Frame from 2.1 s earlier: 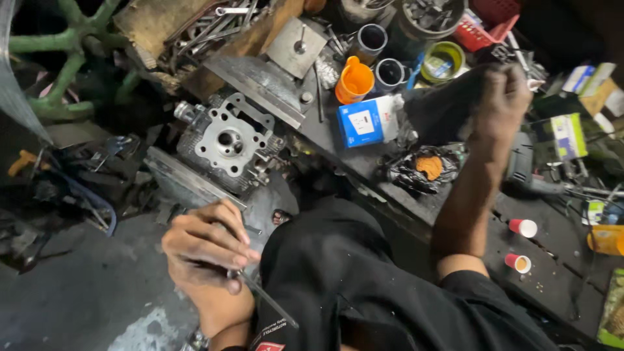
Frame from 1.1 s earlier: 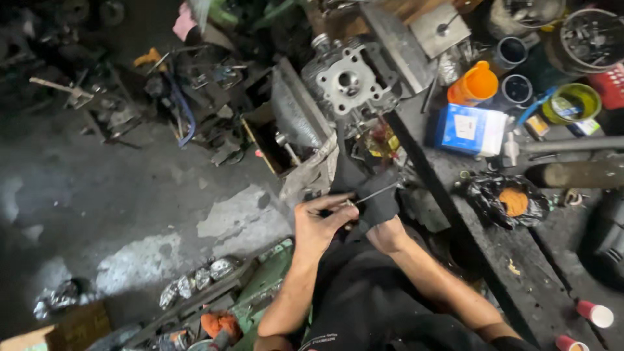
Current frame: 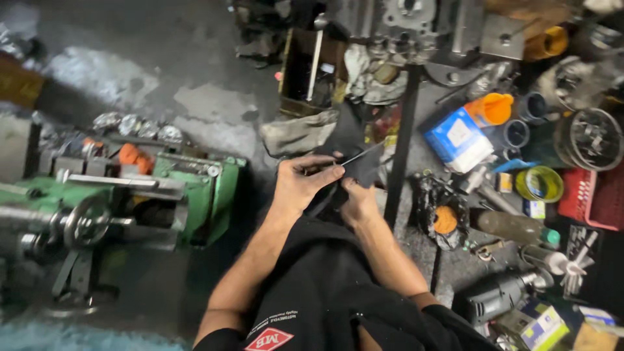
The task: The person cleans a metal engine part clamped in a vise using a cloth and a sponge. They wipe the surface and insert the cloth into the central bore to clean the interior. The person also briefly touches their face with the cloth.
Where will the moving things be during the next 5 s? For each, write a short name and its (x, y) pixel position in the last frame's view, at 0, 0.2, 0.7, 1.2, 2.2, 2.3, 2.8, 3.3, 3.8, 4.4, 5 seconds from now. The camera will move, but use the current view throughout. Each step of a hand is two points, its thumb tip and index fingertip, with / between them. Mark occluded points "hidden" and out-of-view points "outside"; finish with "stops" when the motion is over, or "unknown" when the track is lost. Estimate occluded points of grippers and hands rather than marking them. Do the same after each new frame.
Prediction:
black and grey cloth rag: (331, 144) (337, 148) (294, 189) (323, 124) (342, 96) (361, 83) (334, 114) (327, 118) (325, 141) (299, 131) (273, 138)
steel engine valve: (349, 160) (340, 176) (301, 175) (274, 166) (269, 168) (254, 175) (269, 169) (251, 189) (281, 158) (275, 170) (260, 164)
left hand: (340, 172)/(335, 158) (326, 189)/(323, 174) (289, 184)/(278, 164) (286, 165)/(283, 153) (285, 168)/(282, 160) (272, 170)/(271, 159) (288, 166)/(287, 162) (278, 190)/(262, 161) (294, 184)/(287, 183) (278, 191)/(277, 201) (278, 175)/(266, 179)
right hand: (347, 175)/(350, 156) (343, 174)/(350, 163) (316, 156)/(301, 156) (350, 100)/(344, 93) (402, 60)/(391, 52) (409, 59)/(397, 53) (368, 84)/(359, 75) (326, 135)/(333, 133) (325, 160)/(324, 166) (323, 145)/(316, 118) (300, 161)/(301, 167)

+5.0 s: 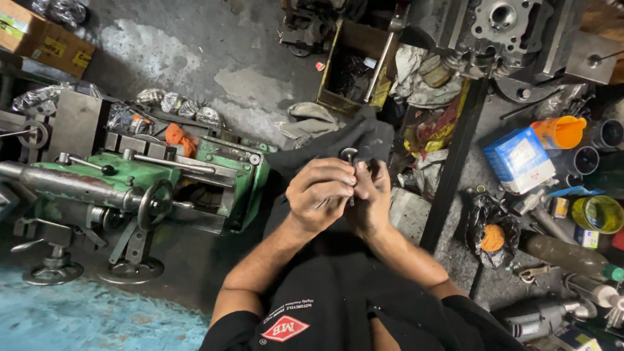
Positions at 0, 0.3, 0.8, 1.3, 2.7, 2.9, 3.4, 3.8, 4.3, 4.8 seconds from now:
black and grey cloth rag: (339, 138) (339, 139) (342, 119) (327, 109) (436, 103) (425, 123) (443, 112) (446, 112) (441, 86) (417, 121)
steel engine valve: (350, 171) (350, 167) (341, 165) (342, 143) (480, 63) (513, 40) outside (598, 7) stops
left hand: (359, 182)/(348, 185) (353, 189)/(356, 191) (342, 183)/(335, 186) (342, 159)/(344, 160) (457, 46)/(484, 45) outside outside (563, 5)/(569, 2) (441, 62)/(471, 44) (430, 94)/(444, 85)
right hand: (365, 165)/(365, 172) (365, 163)/(365, 166) (363, 155)/(358, 135) (357, 139)/(367, 112) (429, 123)/(440, 110) (428, 136)/(441, 123) (441, 130)/(451, 123) (450, 126)/(460, 121) (429, 114)/(446, 102) (427, 141)/(432, 123)

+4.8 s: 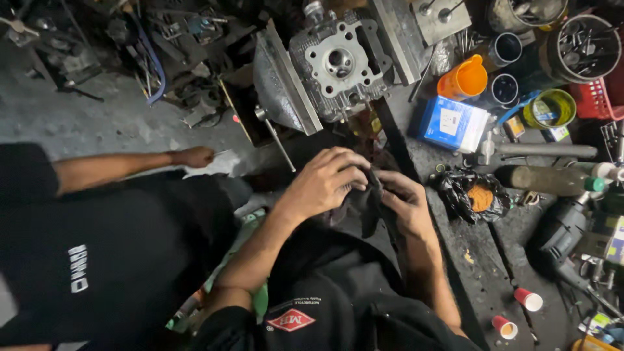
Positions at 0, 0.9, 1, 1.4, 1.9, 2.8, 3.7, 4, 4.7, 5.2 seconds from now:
black and grey cloth rag: (363, 203) (403, 175) (404, 165) (407, 162) (395, 131) (392, 123) (390, 154) (383, 148) (383, 155) (381, 154)
left hand: (358, 187)/(363, 180) (407, 161)/(405, 154) (408, 159)/(406, 151) (397, 155)/(403, 139) (388, 188)/(386, 158) (386, 160)/(392, 143) (380, 179)/(379, 144) (369, 183)/(378, 147) (376, 185)/(378, 152) (372, 183)/(385, 161)
right hand: (381, 197)/(374, 177) (414, 169)/(404, 144) (413, 167)/(405, 142) (430, 169)/(427, 160) (382, 107)/(398, 72) (359, 100)/(351, 86) (384, 96)/(363, 82) (382, 100)/(349, 81) (366, 97)/(358, 85) (362, 96)/(358, 80)

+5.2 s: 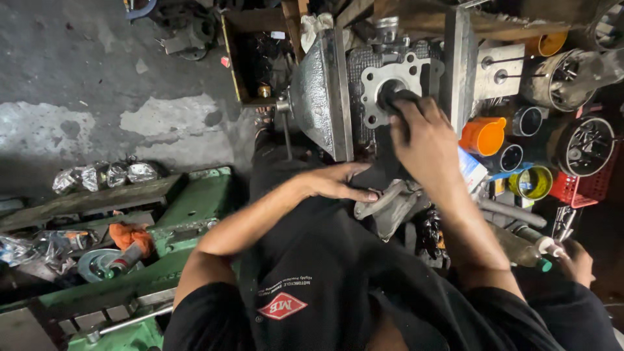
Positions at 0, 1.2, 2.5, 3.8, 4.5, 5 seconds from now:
black and grey cloth rag: (392, 177) (397, 174) (408, 169) (387, 164) (393, 178) (376, 155)
left hand: (372, 201)/(385, 180) (373, 193)/(384, 177) (371, 192)/(375, 168) (381, 202)/(380, 188) (366, 194)/(363, 181) (357, 137)/(350, 137)
right hand: (401, 118)/(404, 100) (414, 127)/(405, 116) (445, 120)/(448, 117) (401, 137)/(401, 131) (397, 197)/(396, 175) (415, 174)/(409, 168)

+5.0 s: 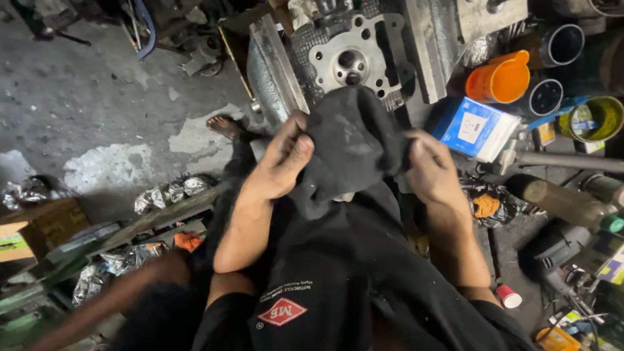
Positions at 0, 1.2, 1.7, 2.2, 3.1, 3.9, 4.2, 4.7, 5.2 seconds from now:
black and grey cloth rag: (349, 146) (383, 179) (373, 166) (392, 147) (374, 165) (381, 161) (394, 151) (395, 160) (364, 106)
left hand: (305, 140)/(308, 137) (361, 191)/(363, 174) (388, 192)/(396, 179) (375, 193)/(381, 177) (385, 204)/(393, 186) (369, 190)/(380, 171) (368, 191)/(377, 173) (368, 187)/(377, 170) (365, 184)/(376, 170)
right hand: (406, 154)/(402, 147) (414, 181)/(409, 161) (358, 103)/(370, 96) (389, 111)/(399, 99) (361, 102)/(377, 92) (365, 100)/(381, 84) (389, 97)/(393, 94) (374, 115)/(381, 107) (370, 117)/(371, 97)

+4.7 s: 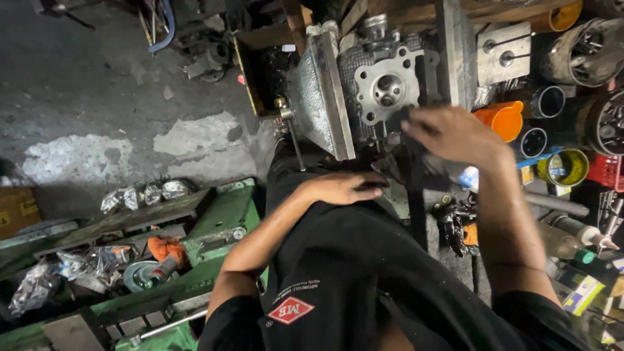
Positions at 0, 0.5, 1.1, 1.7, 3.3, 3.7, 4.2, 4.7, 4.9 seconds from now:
black and grey cloth rag: (429, 164) (406, 109) (397, 152) (384, 100) hidden outside stops
steel engine valve: (503, 41) (503, 41) (503, 41) (503, 41) (503, 41) (503, 41) (463, 102) (423, 161) (405, 168)
left hand: (379, 195)/(385, 182) (378, 191)/(386, 181) (370, 189)/(380, 178) (373, 192)/(384, 187) (414, 193)/(423, 191) (376, 200)/(391, 191) (380, 224)/(397, 211) (396, 166)/(398, 139) (403, 177)/(413, 169)
right hand: (400, 126)/(405, 121) (395, 127)/(398, 110) (401, 113)/(403, 111) (403, 131)/(404, 119) outside (541, 47)/(572, 23) (576, 15)/(591, 13) (453, 174)/(469, 195) (429, 190)/(444, 202)

